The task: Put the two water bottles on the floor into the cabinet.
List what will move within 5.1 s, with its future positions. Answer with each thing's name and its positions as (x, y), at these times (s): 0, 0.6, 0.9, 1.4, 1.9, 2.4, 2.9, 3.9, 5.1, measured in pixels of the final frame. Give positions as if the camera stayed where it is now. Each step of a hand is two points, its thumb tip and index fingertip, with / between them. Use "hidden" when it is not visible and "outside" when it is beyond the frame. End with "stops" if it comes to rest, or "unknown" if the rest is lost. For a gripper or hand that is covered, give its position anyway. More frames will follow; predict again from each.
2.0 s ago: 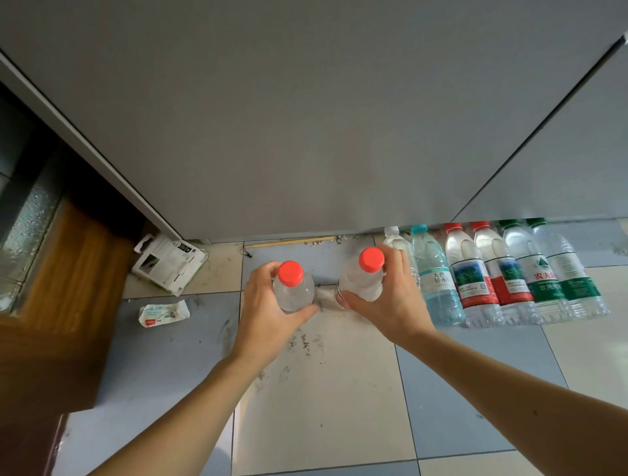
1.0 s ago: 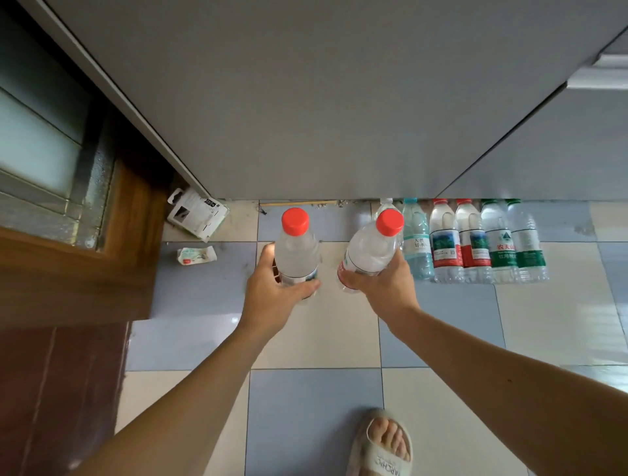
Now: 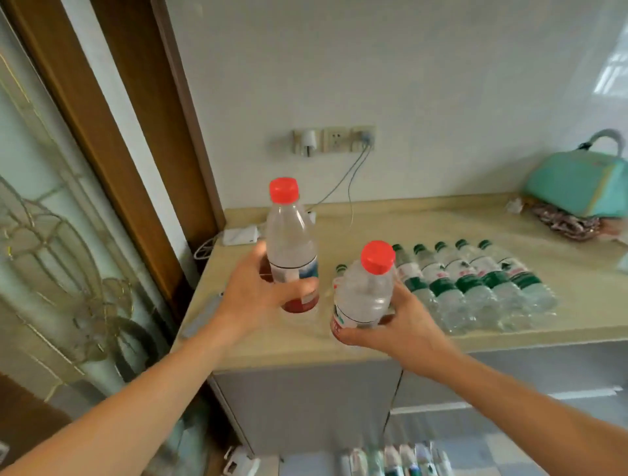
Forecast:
red-capped water bottle with red label: (292, 249) outside outside outside outside outside outside outside outside
red-capped water bottle with red label: (362, 294) outside outside outside outside outside outside outside outside
left hand: (319, 287)/(298, 247) outside outside outside outside outside outside outside outside
right hand: (339, 336)/(349, 290) outside outside outside outside outside outside outside outside

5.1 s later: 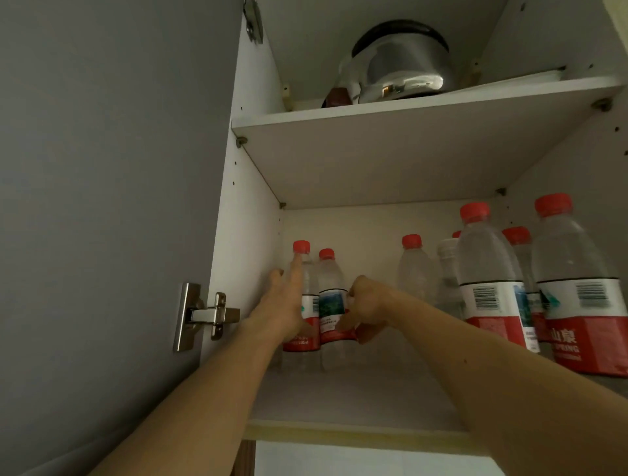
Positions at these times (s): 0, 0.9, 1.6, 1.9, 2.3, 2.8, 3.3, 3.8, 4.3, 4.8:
red-capped water bottle with red label: (494, 290) (494, 290) (494, 290) (494, 290) (494, 290) (494, 290) (491, 296) (485, 300) (492, 301) (491, 301)
red-capped water bottle with red label: (303, 306) (302, 312) (295, 309) (295, 310) (295, 308) (295, 294) stops
red-capped water bottle with red label: (333, 309) (330, 305) (322, 307) (323, 308) (325, 306) (326, 285) stops
red-capped bottle without label: (417, 275) (417, 275) (417, 275) (417, 275) (417, 275) (417, 275) (423, 298) (407, 302) (366, 305) (359, 306)
left hand: (302, 323)/(300, 248) (302, 318)/(309, 261) (285, 320)/(296, 258) (284, 323)/(295, 260) (303, 314)/(296, 262) (365, 254)/(340, 246) (441, 327)/(400, 279) (422, 318)/(410, 297) (384, 324)/(366, 250) (362, 345)/(371, 282)
right hand: (338, 330)/(351, 305) (336, 331)/(345, 275) (330, 336)/(328, 260) (326, 339)/(328, 261) (336, 326)/(333, 267) (448, 266)/(430, 229) (483, 330)/(511, 244) (470, 351)/(513, 260) (481, 354)/(527, 265) (479, 357)/(524, 274)

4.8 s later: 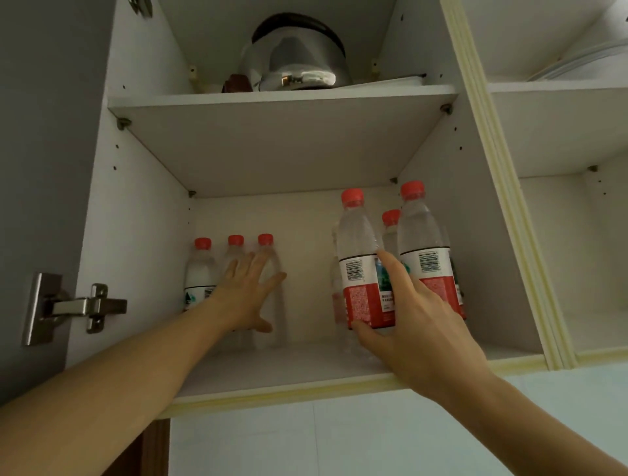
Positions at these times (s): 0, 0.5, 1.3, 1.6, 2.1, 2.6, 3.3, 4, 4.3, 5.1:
red-capped water bottle with red label: (363, 273) (363, 271) (284, 282) (273, 284) (271, 285) (276, 286) (274, 285) (277, 283) (288, 281) (294, 284)
red-capped bottle without label: (268, 290) (254, 259) stops
small clear bottle without label: (334, 271) (334, 271) (334, 271) (344, 288) (317, 291) (315, 290) (315, 290) (316, 291) (321, 290) (326, 289)
left hand: (273, 325)/(281, 266) (345, 223)/(332, 225) (304, 278)/(291, 247) (294, 281)/(286, 258) (291, 285)/(283, 265) (292, 288)/(278, 250) (297, 303)/(277, 249) (298, 332)/(278, 249) (310, 323)/(283, 247) (312, 321)/(292, 247)
right hand: (349, 320)/(382, 247) (354, 311)/(380, 254) (337, 297)/(333, 237) (308, 290)/(335, 225) (300, 301)/(320, 271) (306, 325)/(327, 264) (310, 336)/(319, 258) (327, 342)/(310, 265) (328, 334)/(318, 265) (336, 292)/(342, 259)

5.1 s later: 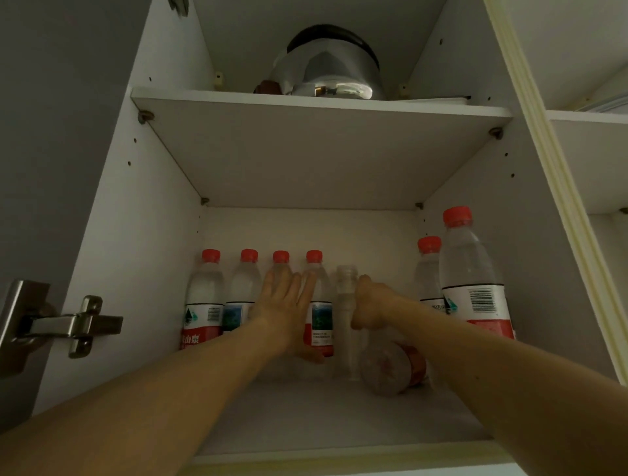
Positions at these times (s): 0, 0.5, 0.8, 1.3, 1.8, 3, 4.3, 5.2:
red-capped water bottle with red label: (318, 312) (315, 315) (332, 305) stops
red-capped water bottle with red label: (473, 290) (473, 290) (473, 290) (475, 295) (475, 300) (476, 301) (467, 307) (351, 307)
small clear bottle without label: (347, 319) (344, 322) (382, 314) stops
red-capped water bottle with red label: (394, 365) (394, 365) (394, 365) (391, 367) (377, 362) (346, 306) (385, 308) (398, 314)
left hand: (326, 353)/(309, 268) (322, 354)/(308, 267) (321, 318)/(326, 273) (422, 341)/(385, 343) (415, 366)/(398, 359) (389, 360)/(362, 327) (415, 350)/(388, 339) (390, 302)/(350, 264)
right hand: (355, 323)/(361, 285) (347, 324)/(358, 299) (364, 302)/(358, 287) (449, 336)/(476, 257) (450, 347)/(503, 262) (451, 345)/(506, 262) (440, 349)/(469, 310) (393, 374)/(400, 320)

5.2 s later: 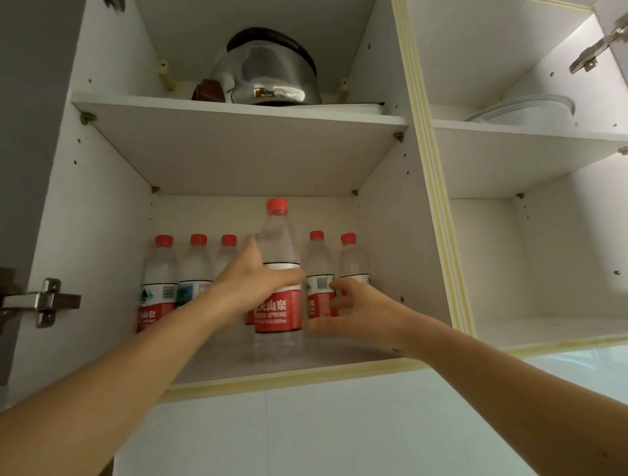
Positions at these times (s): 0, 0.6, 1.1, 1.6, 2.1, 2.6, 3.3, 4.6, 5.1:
red-capped water bottle with red label: (278, 280) (199, 277) (199, 277) (199, 277) (199, 277) (199, 277) hidden hidden hidden
left hand: (305, 274)/(280, 246) (305, 277)/(280, 206) (318, 301)/(325, 242) (330, 318)/(327, 252) (323, 277)/(321, 231) (294, 275)/(295, 301) unknown
right hand: (303, 326)/(320, 288) (335, 319)/(339, 271) (363, 323)/(344, 248) (355, 321)/(341, 253) (360, 299)/(345, 251) (369, 315)/(361, 332) unknown

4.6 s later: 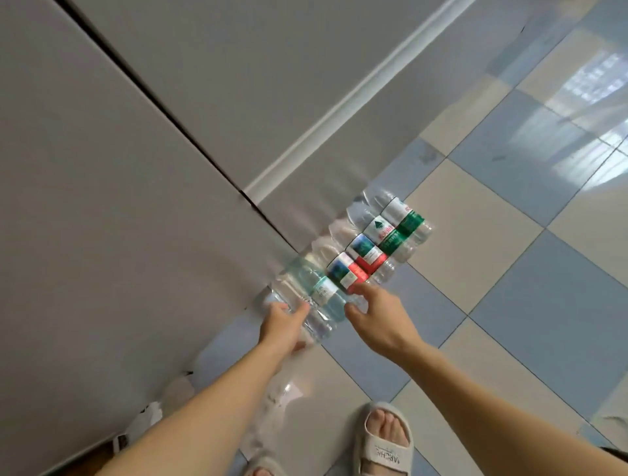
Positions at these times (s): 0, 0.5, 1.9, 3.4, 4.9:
teal water bottle: (322, 288) (320, 291) (335, 309) hidden hidden
left hand: (306, 301)/(292, 307) (310, 312)/(298, 303) (303, 320)/(292, 294) unknown
right hand: (345, 301)/(346, 285) (327, 322)/(329, 302) (328, 326)/(335, 291) unknown

